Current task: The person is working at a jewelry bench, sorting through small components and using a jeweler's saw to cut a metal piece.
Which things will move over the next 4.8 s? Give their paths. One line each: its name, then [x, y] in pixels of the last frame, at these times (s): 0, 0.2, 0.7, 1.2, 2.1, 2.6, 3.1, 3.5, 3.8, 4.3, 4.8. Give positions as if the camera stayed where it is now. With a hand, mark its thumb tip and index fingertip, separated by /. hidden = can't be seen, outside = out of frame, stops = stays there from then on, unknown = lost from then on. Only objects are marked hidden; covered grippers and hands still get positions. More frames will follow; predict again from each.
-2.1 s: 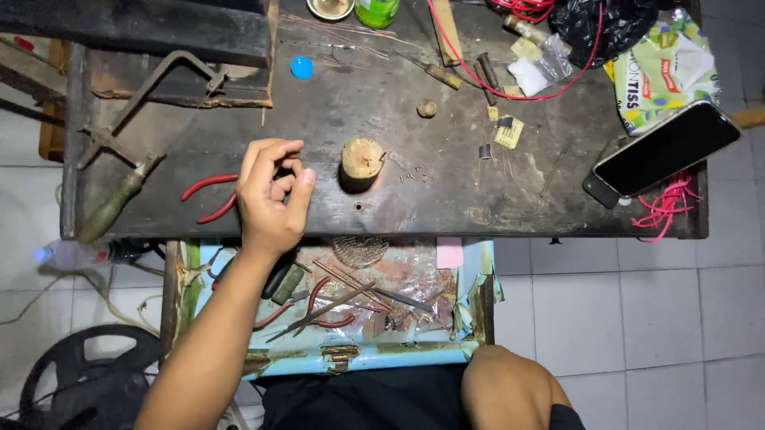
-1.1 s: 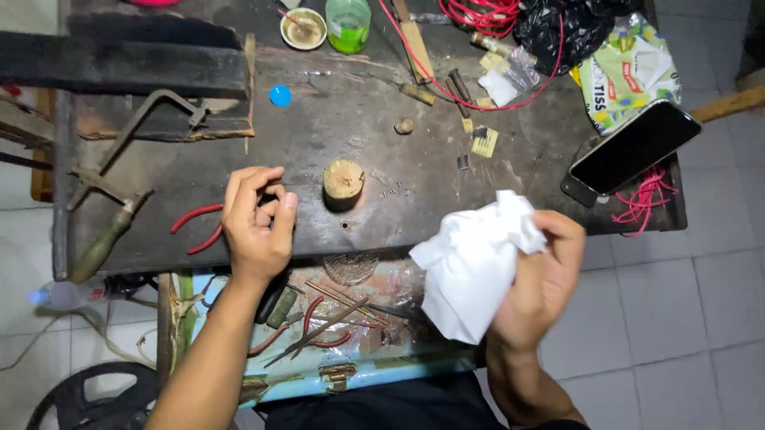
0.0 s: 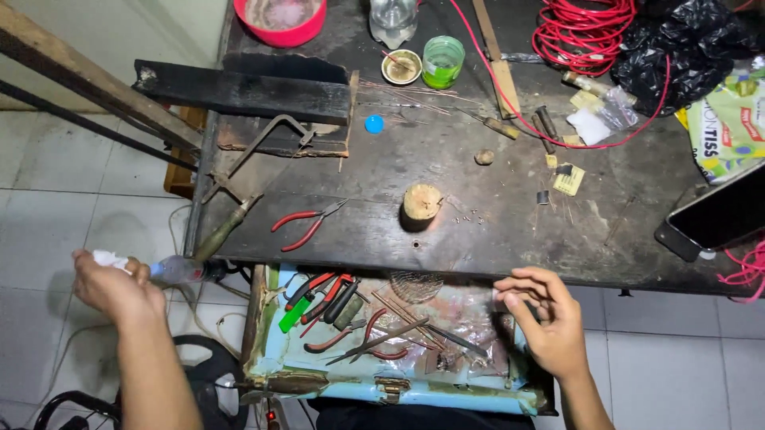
white tissue: [110, 260] [123, 188] hidden hidden hidden hidden hidden hidden hidden hidden hidden
left hand: [74, 248]/[97, 256] [101, 189]/[114, 186] [52, 206]/[58, 194] [364, 237]/[366, 234] [357, 229]/[360, 229] [358, 228]/[361, 230] [359, 231]/[361, 232] [360, 230]/[362, 230] [359, 229]/[361, 230] [404, 272]/[408, 275] [428, 301]/[432, 297]
right hand: [509, 298]/[513, 276] [511, 298]/[514, 277] [519, 281]/[520, 268] [496, 219]/[496, 206] [483, 232]/[483, 204] [480, 229]/[484, 205] [481, 224]/[482, 207] [485, 222]/[483, 208] [516, 234]/[520, 220] [484, 315]/[490, 296] [478, 305]/[489, 290]

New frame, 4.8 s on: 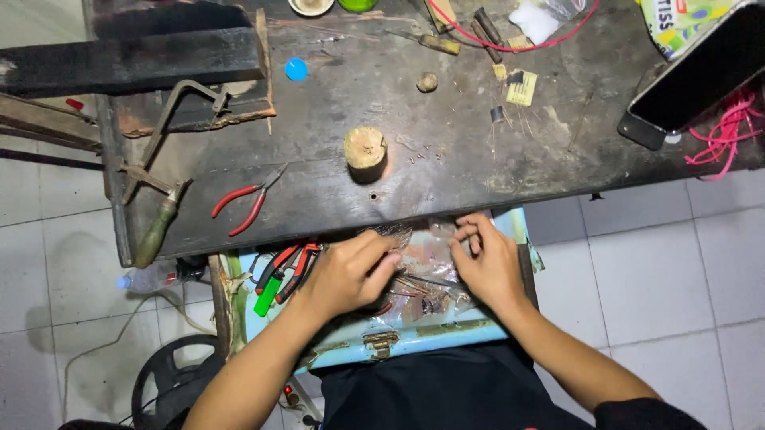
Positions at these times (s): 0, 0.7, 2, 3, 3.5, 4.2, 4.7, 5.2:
small clear zip bag: [440, 239] [397, 231] [386, 232] [398, 211] [395, 199] [382, 197] [365, 227] [413, 278]
left hand: [396, 255]/[399, 249] [392, 240]/[401, 246] [377, 235]/[382, 227] [380, 214]/[383, 203] [367, 206]/[370, 198] [360, 205]/[363, 200] [356, 233]/[355, 225] [409, 273]/[408, 267]
right hand: [454, 245]/[461, 227] [425, 259]/[441, 216] [403, 219]/[403, 205] [418, 202]/[416, 193] [427, 194]/[423, 177] [438, 199]/[430, 174] [458, 198]/[457, 167] [450, 199]/[448, 173]

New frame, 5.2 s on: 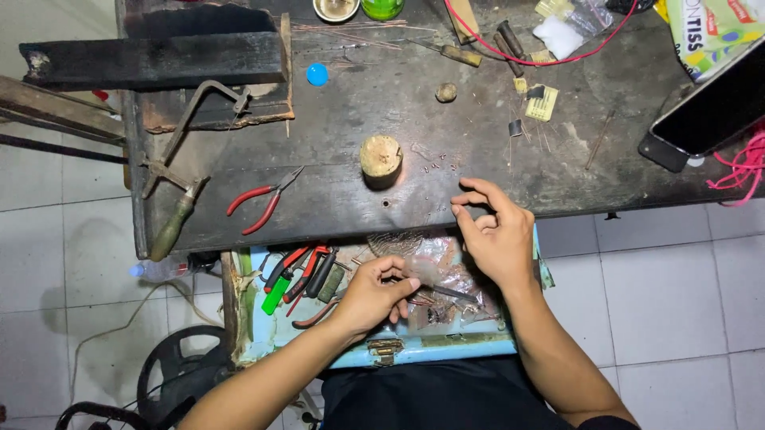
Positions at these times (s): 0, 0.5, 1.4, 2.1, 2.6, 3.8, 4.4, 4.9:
small clear zip bag: [421, 287] [432, 261] [390, 206] [389, 210] [377, 232] [433, 255] hidden hidden
left hand: [418, 281]/[417, 276] [414, 286]/[419, 280] [375, 228]/[371, 214] [366, 223]/[373, 219] [371, 242]/[375, 234] [422, 265]/[426, 255] [421, 207]/[428, 209] [408, 213]/[408, 209]
right hand: [463, 211]/[463, 184] [462, 212]/[463, 190] [433, 222]/[436, 199] [448, 245]/[444, 231] [456, 208]/[457, 192] [457, 187]/[456, 170] [455, 171]/[447, 169] [450, 174]/[449, 172]

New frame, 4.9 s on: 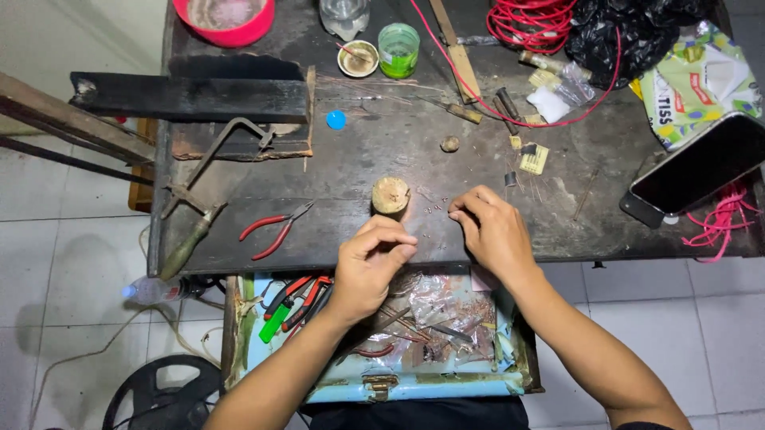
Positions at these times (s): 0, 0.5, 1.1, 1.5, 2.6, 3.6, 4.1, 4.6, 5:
small clear zip bag: hidden hidden hidden hidden hidden [431, 298] [452, 292] [457, 308] [463, 296]
left hand: [416, 246]/[417, 242] [411, 277]/[412, 273] [413, 285]/[412, 281] [412, 286]/[412, 279] [426, 333]/[435, 331] [414, 286]/[412, 286] [449, 289]/[454, 290] [434, 308]/[437, 303] [456, 295]/[462, 286]
right hand: [453, 213]/[453, 212] [427, 271]/[428, 275] [423, 286]/[441, 278] [422, 289]/[439, 282] [465, 208]/[468, 197] [445, 241]/[443, 229] [458, 288]/[463, 271] [485, 292]/[491, 274] [482, 290]/[488, 280]

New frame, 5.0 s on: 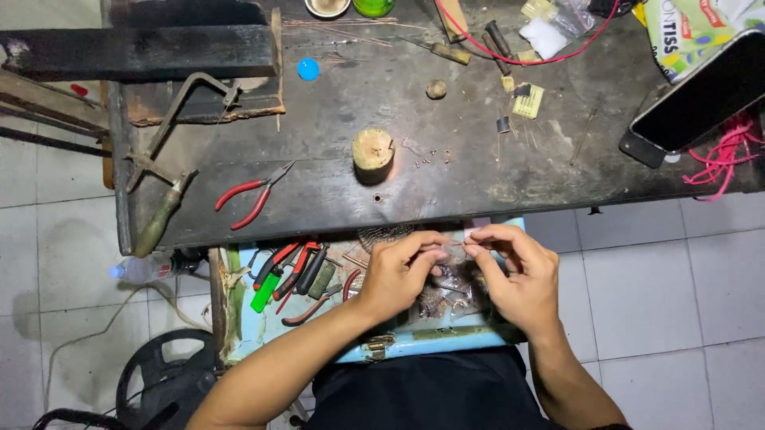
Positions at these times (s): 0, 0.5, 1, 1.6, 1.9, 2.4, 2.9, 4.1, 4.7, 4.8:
small clear zip bag: [452, 253] [447, 246] [449, 244] [431, 278] [413, 305] [412, 320] [436, 313] stops
round ribbed glass dish: [382, 238] [382, 238] [382, 238] [382, 238] [382, 238] [382, 238] [382, 238] [400, 248] [410, 261] [411, 262]
left hand: [445, 253]/[451, 243] [439, 244]/[444, 233] [437, 243]/[441, 233] [423, 287]/[421, 293] [405, 312]/[409, 313] [401, 318]/[406, 312] [394, 269]/[355, 241] [401, 273]/[375, 227] [416, 293]/[394, 234] [417, 297]/[398, 235]
right hand: [471, 246]/[477, 235] [469, 240]/[463, 236] [462, 246]/[471, 224] [445, 280]/[441, 270] [422, 308]/[415, 306] [424, 318]/[419, 314] [430, 321]/[427, 307] [417, 166]/[413, 169] [418, 244]/[411, 247] [423, 252]/[414, 255]

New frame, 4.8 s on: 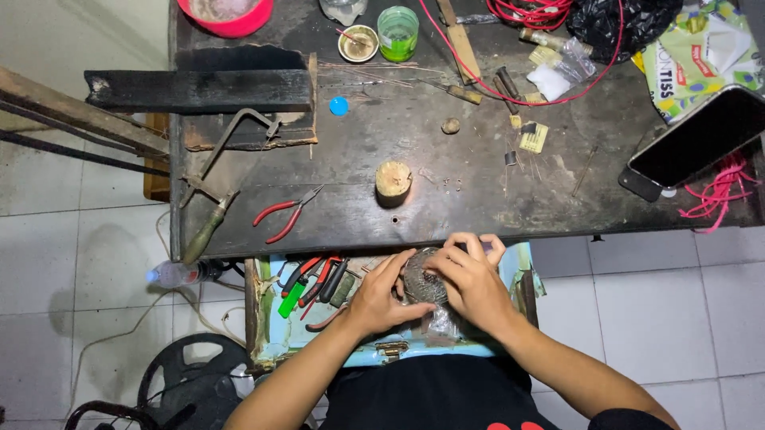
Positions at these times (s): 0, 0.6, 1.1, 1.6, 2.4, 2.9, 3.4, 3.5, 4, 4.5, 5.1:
round ribbed glass dish: [426, 276] [418, 268] [411, 234] [410, 232] [411, 230] [372, 235] [323, 167] [322, 158] stops
small olive-green block: [343, 289] [343, 289] [343, 289] [343, 289] [343, 289] [343, 289] [343, 289] [343, 289] [341, 293] [381, 275] [421, 185]
tiny metal beads: [452, 184] [448, 185] [445, 186] [447, 190] [411, 229] [375, 231] [324, 170] [323, 162] stops
left hand: [430, 308]/[415, 251] [426, 302]/[397, 246] [421, 267]/[389, 214] [420, 264]/[387, 212] [421, 261]/[389, 212] [397, 267]/[356, 216] [341, 192]/[293, 157] [340, 186]/[291, 155] [287, 226]/[271, 213] [281, 226]/[279, 221] [281, 231]/[277, 227]
right hand: [437, 267]/[429, 269] [456, 201]/[455, 185] [456, 188]/[446, 189] [461, 196]/[448, 194] [439, 228]/[436, 221] [471, 210]/[479, 196] [404, 306]/[397, 299] [386, 307]/[379, 299] [358, 291]/[348, 288] [387, 283]/[378, 272] [429, 194]/[425, 196]

